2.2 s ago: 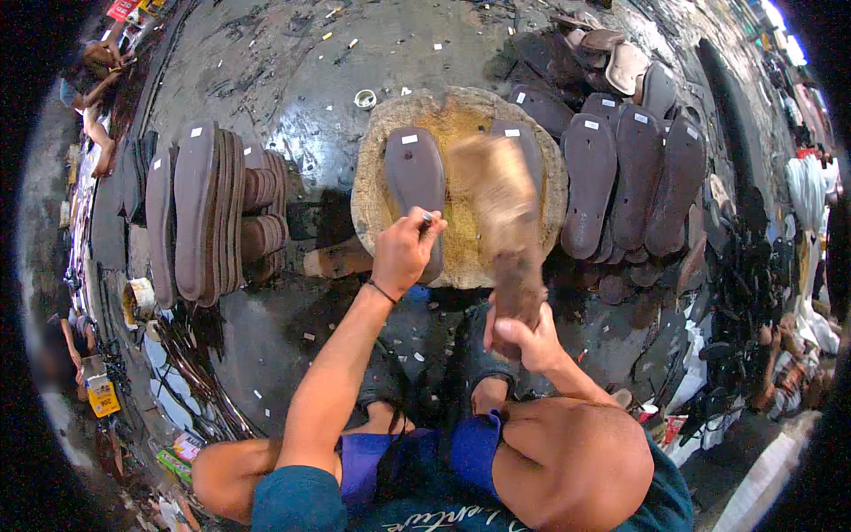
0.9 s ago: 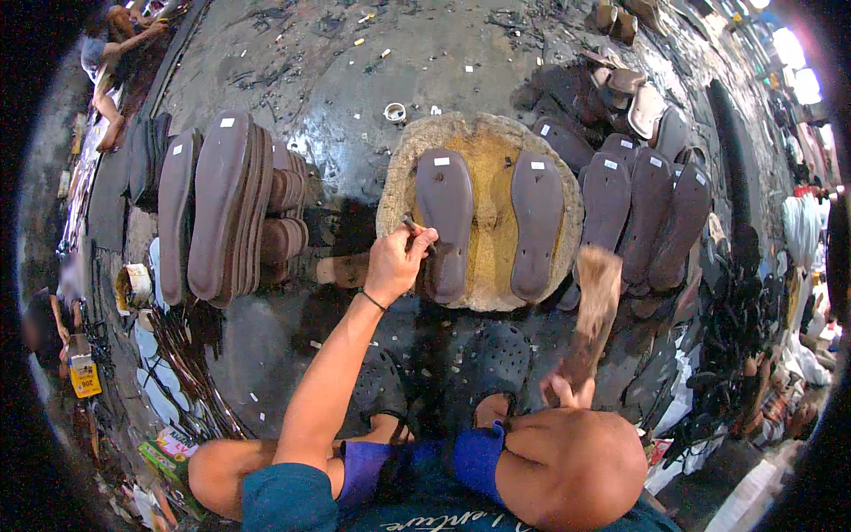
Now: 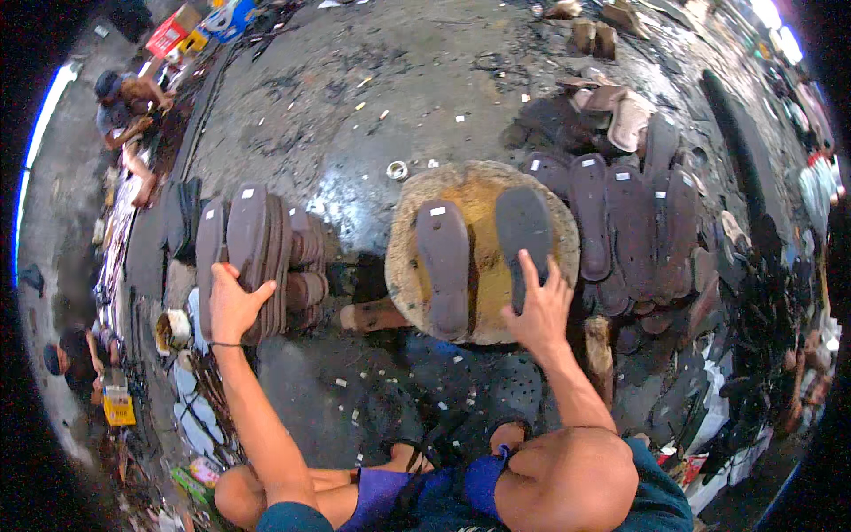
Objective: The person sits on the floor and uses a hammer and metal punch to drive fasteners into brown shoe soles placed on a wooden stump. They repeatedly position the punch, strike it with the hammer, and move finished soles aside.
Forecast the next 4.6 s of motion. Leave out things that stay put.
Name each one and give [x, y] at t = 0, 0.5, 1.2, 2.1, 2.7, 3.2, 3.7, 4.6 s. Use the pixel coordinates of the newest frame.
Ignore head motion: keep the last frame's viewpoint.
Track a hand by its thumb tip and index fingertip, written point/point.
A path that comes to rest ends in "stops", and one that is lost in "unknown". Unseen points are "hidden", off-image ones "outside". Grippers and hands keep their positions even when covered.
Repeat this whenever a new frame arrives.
wooden club mallet: [598, 356] [598, 356] [598, 356] [598, 356] [598, 356] [598, 356] [610, 383] [531, 278]
metal hole punch: hidden hidden hidden [465, 267] [408, 302] [384, 294] [383, 162] [402, 227]
brown shoe sole: [445, 266] [511, 220] [662, 216] stops
brown shoe sole with dark underside: [525, 242] [534, 234] [689, 247] stops
brown shoe sole: [247, 246] [239, 235] [229, 254] [542, 256] [534, 257] stops
brown shoe sole: hidden hidden hidden [466, 247] [428, 276] stops
brown shoe sole: hidden hidden hidden [342, 216] [378, 180] stops
left hand: [267, 285]/[230, 273] [262, 280]/[228, 269] [268, 280]/[227, 280] [492, 278]/[453, 278] [436, 306]/[421, 301] [400, 295]/[401, 291] [400, 162]/[392, 161] [414, 232]/[412, 227]
right hand: [502, 310]/[528, 251] [521, 316]/[552, 255] [445, 282]/[451, 243] [549, 289]/[567, 256] [518, 315]/[544, 283] [549, 333]/[554, 328] [596, 431]/[616, 418] [521, 353]/[546, 314]

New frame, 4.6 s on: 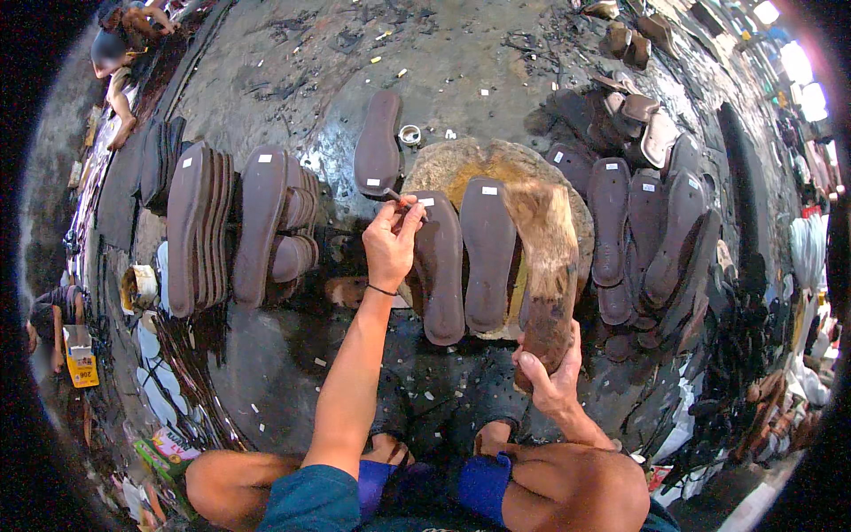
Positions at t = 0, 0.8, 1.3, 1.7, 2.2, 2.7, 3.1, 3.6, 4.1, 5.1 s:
wooden club mallet: [548, 279] [474, 246] [578, 241] [656, 218] [540, 219] [598, 260] [637, 262] [758, 324] [596, 252] [617, 262]
metal hole punch: [403, 201] [374, 201] [451, 195] [469, 188] [479, 190] [509, 279] [512, 195] [535, 200] [503, 191] [389, 124]
left hand: [416, 208]/[413, 202] [393, 199]/[395, 210] [459, 191]/[463, 193] [479, 198]/[472, 197] [479, 188]/[468, 192] [519, 286]/[519, 283] [527, 200]/[525, 199] [544, 213]/[539, 205] [512, 183]/[508, 193] [401, 128]/[392, 125]
right hand: [523, 354]/[551, 316] [456, 288]/[457, 287] [532, 299]/[539, 290] [583, 322]/[599, 274] [496, 280]/[501, 273] [539, 297]/[531, 291] [569, 318]/[574, 310] [656, 359]/[678, 288] [547, 295]/[546, 293] [572, 327]/[586, 314]

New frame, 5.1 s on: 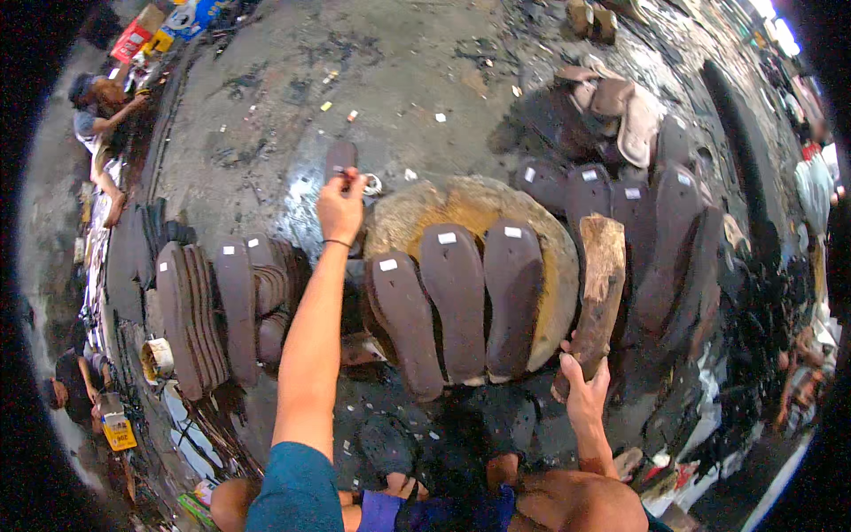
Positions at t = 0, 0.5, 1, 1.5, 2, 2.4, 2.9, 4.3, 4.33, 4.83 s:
wooden club mallet: [597, 299] [598, 368] [714, 478] [602, 353] [581, 366] [701, 436] [531, 351] [576, 339] [567, 338] [539, 346]
metal hole punch: [348, 177] [500, 302] [521, 309] [498, 313] [475, 303] [489, 308] [442, 308] [452, 314] [447, 313] [413, 310]
left hand: [361, 178]/[352, 176] [517, 312]/[513, 303] [522, 323]/[519, 309] [517, 313]/[504, 313] [484, 302]/[482, 297] [500, 319]/[492, 310] [464, 308]/[469, 309] [462, 314]/[456, 313] [456, 308]/[451, 311] [429, 313]/[432, 310]
right hand: [565, 358]/[581, 340] [556, 422]/[575, 402] [622, 472]/[660, 414] [568, 414]/[566, 388] [540, 426]/[550, 410] [613, 471]/[654, 401] [534, 396]/[523, 389] [538, 405]/[533, 383] [540, 399]/[536, 379] [513, 411]/[517, 390]

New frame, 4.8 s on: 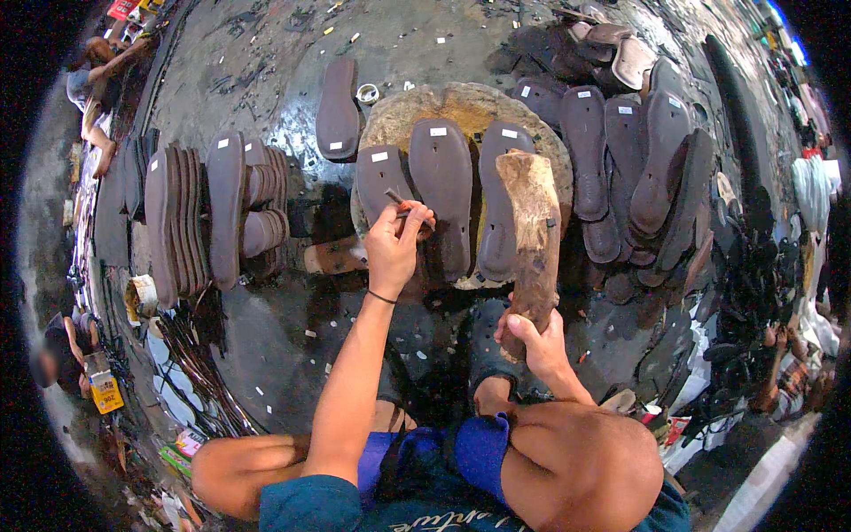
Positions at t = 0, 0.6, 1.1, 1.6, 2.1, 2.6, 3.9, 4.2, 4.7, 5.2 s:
wooden club mallet: [535, 250] [459, 255] [431, 202] [521, 249] [672, 216] [526, 212] [456, 267] [580, 316] [561, 306] [561, 306]
metal hole punch: [404, 206] [412, 247] [347, 237] [372, 223] [407, 214] [405, 210] [367, 252] [345, 207] hidden hidden
brown shoe sole: [500, 197] [500, 197] [500, 197] [500, 197] [500, 197] [500, 197] [500, 197] [500, 197] [478, 164] [389, 186]
brown shoe sole: [443, 193] [443, 193] [443, 193] [443, 193] [443, 193] [443, 193] [443, 193] [443, 193] [462, 163] hidden
brown shoe sole: [338, 109] [338, 109] [338, 109] [338, 109] [338, 109] [338, 109] [338, 109] [338, 109] [349, 110] [237, 71]
left hand: [421, 209]/[424, 209] [418, 226]/[417, 220] [361, 233]/[360, 231] [382, 221]/[379, 209] [425, 223]/[417, 215] [415, 200]/[406, 209] [408, 240]/[400, 228] [349, 194]/[356, 200] [354, 149]/[317, 151] [243, 121]/[210, 152]
right hand: [508, 318]/[510, 301] [478, 334]/[472, 322] [427, 278]/[437, 262] [494, 312]/[501, 307] [574, 347]/[574, 284] [508, 287]/[502, 273] [489, 346]/[484, 318] [559, 363]/[586, 341] [471, 263]/[491, 212] [400, 279]/[396, 222]

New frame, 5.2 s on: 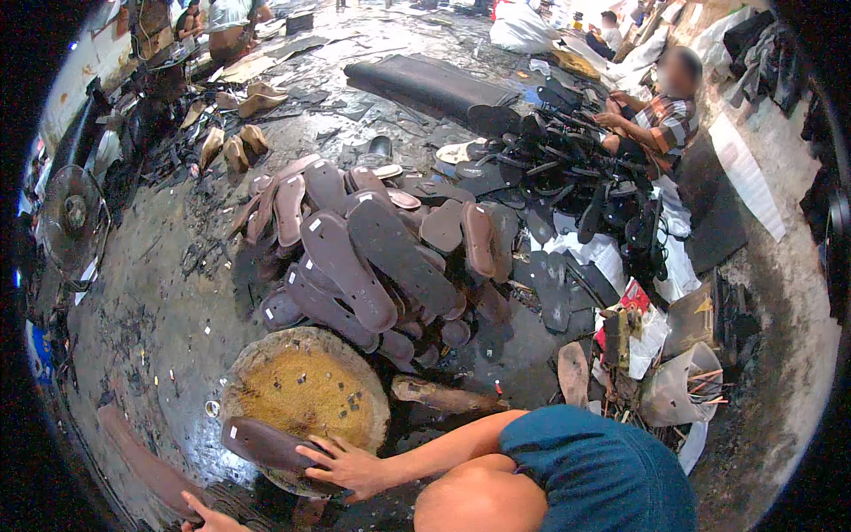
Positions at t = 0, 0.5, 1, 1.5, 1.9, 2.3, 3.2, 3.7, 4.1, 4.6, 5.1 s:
wooden club mallet: [445, 396] [445, 396] [445, 396] [445, 396] [445, 396] [445, 396] [358, 389] [319, 418] [297, 420] [353, 346] [362, 338]
metal hole punch: hidden hidden [249, 486] [252, 500] [321, 446] [217, 451] [255, 442] [259, 424] [242, 449] [284, 391] [279, 365]
brown shoe sole: [279, 448] [313, 313] [329, 287] stops
brown shoe sole: [146, 465] [208, 518] [307, 423] [328, 378] [308, 397] stops
brown shoe sole: outside outside outside [239, 471] [284, 451] stops
left hand: [179, 490]/[184, 517] outside [267, 458]/[254, 470] [281, 480]/[263, 497] [329, 444]/[320, 437] [217, 440]/[215, 440] [258, 434]/[256, 431] [269, 425]/[264, 422] [240, 437]/[249, 442] [276, 391]/[279, 383] [290, 363]/[284, 361]
right hand: [348, 486]/[302, 466] [373, 386]/[355, 349] [354, 440]/[339, 419] [348, 385]/[345, 352] [355, 440]/[360, 444] [462, 403]/[459, 370] [401, 445]/[392, 424] [302, 446]/[277, 408] [323, 453]/[324, 442] [368, 406]/[371, 383] [377, 385]/[358, 318]

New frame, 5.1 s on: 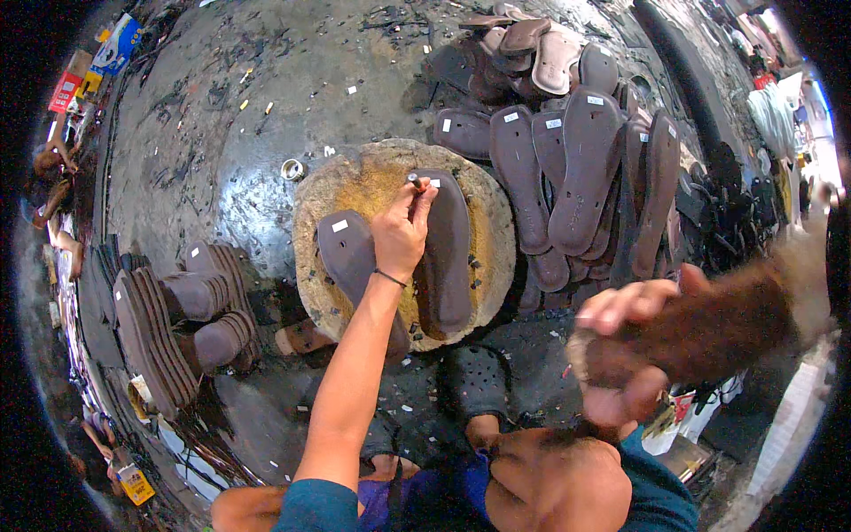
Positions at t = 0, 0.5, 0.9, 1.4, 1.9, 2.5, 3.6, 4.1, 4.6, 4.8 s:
wooden club mallet: [711, 326] [462, 239] [505, 289] [638, 305] [564, 296] [569, 291] [419, 280] [468, 284] [433, 331] [452, 283]
metal hole punch: [418, 184] [359, 184] [421, 301] [432, 259] [407, 252] [409, 261] [369, 328] [355, 287] [375, 308] [335, 302]
left hand: [434, 192]/[425, 183] [366, 168]/[375, 180] [427, 298]/[434, 288] [449, 268]/[443, 261] [418, 242]/[415, 252] [427, 268]/[419, 263] [379, 330]/[374, 317] [377, 292]/[373, 287] [389, 305]/[380, 293] [342, 293]/[350, 298]
right hand: [644, 363]/[667, 269] [451, 294]/[456, 281] [483, 342]/[494, 322] [552, 395]/[570, 347] [525, 367]/[525, 341] [530, 388]/[538, 341] [415, 347]/[419, 326] [462, 368]/[474, 334] [470, 403]/[457, 351] [450, 352]/[445, 330]

